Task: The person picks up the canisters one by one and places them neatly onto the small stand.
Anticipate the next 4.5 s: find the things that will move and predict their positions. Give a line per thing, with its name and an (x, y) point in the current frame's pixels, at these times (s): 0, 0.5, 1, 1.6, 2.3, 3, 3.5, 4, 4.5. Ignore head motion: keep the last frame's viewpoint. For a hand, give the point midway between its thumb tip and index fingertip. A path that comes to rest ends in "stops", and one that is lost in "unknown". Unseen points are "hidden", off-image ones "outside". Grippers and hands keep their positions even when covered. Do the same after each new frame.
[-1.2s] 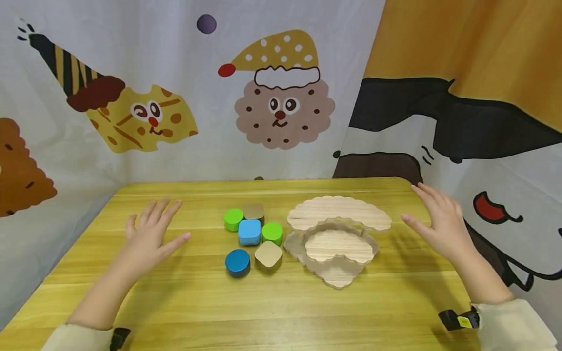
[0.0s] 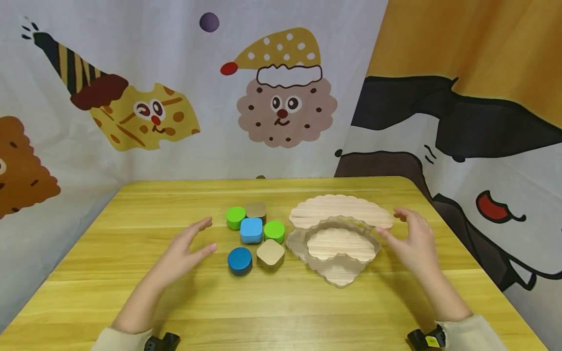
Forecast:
dark blue round canister: (240, 260) (240, 260) (240, 260) (240, 260) (241, 260) (239, 258) (238, 252) (252, 247) (271, 242)
left hand: (215, 232) (225, 245) (233, 252) (238, 257) (242, 260) (242, 259) (241, 251) (254, 246) (273, 241)

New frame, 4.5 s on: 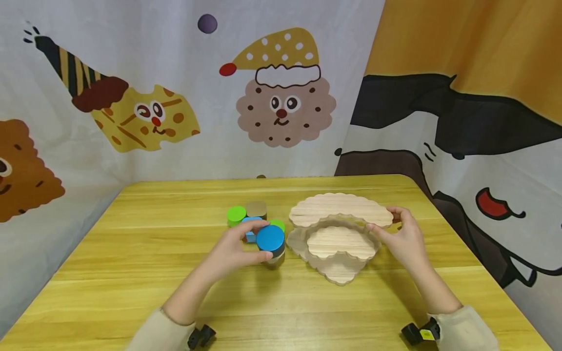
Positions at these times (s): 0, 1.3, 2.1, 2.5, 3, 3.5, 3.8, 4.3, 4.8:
dark blue round canister: (270, 241) (318, 223) (347, 208) (361, 205) (378, 203) (379, 203) (382, 205) stops
left hand: (273, 240) (322, 221) (353, 206) (366, 201) (382, 198) (385, 199) (388, 201) (388, 203) (384, 199)

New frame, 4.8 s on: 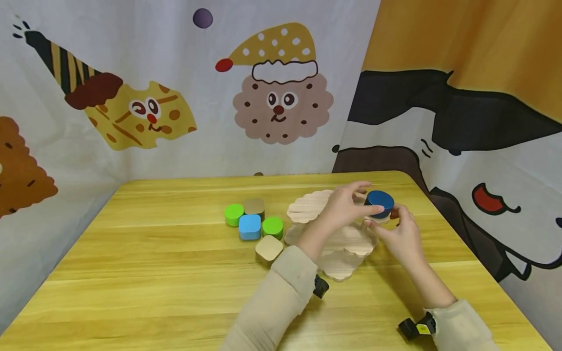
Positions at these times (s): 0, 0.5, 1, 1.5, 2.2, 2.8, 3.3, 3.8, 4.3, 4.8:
left hand: (382, 195) (361, 189) (330, 197) (279, 196) (236, 194) (229, 203) (233, 211) (233, 212) (232, 209) (231, 202)

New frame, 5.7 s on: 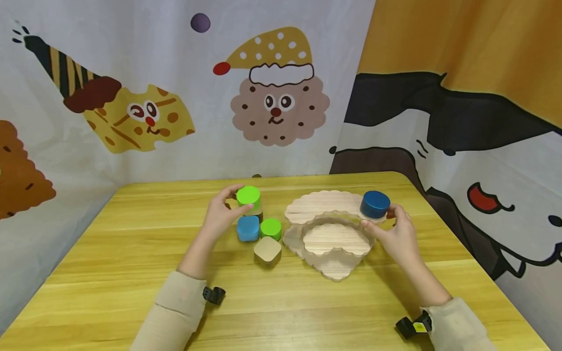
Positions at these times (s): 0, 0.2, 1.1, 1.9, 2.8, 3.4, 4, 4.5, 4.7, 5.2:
green round canister: (249, 198) (255, 192) (303, 191) (336, 192) (347, 190) (348, 195) stops
left hand: (249, 194) (257, 189) (305, 189) (339, 188) (351, 186) (352, 191) (352, 190) (336, 185) (327, 185) (296, 190)

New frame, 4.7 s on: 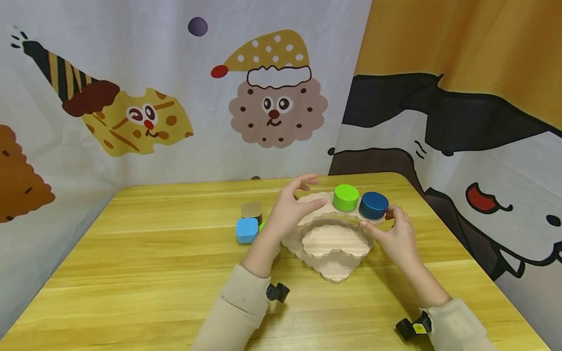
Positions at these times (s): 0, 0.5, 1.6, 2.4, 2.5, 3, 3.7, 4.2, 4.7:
light blue square canister: (247, 230) (247, 230) (247, 230) (247, 230) (247, 230) (248, 230) (246, 228) (247, 219) (255, 213)
left hand: (325, 186) (294, 192) (242, 206) (242, 225) (242, 226) (244, 229) (243, 227) (243, 217) (252, 211)

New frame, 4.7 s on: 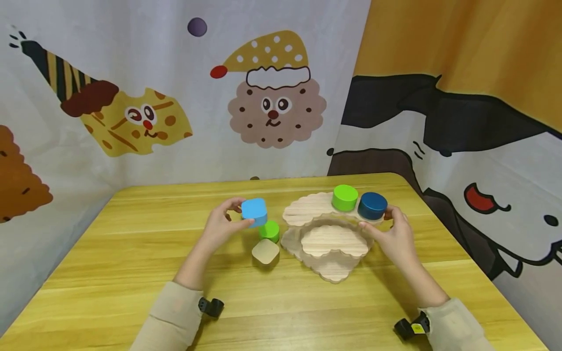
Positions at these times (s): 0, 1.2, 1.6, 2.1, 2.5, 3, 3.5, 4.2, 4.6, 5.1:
light blue square canister: (255, 213) (286, 201) (301, 196) (314, 193) (316, 197) stops
left hand: (251, 211) (283, 199) (298, 193) (312, 191) (314, 192) (315, 193) (301, 189) (260, 194) (247, 198) (247, 207)

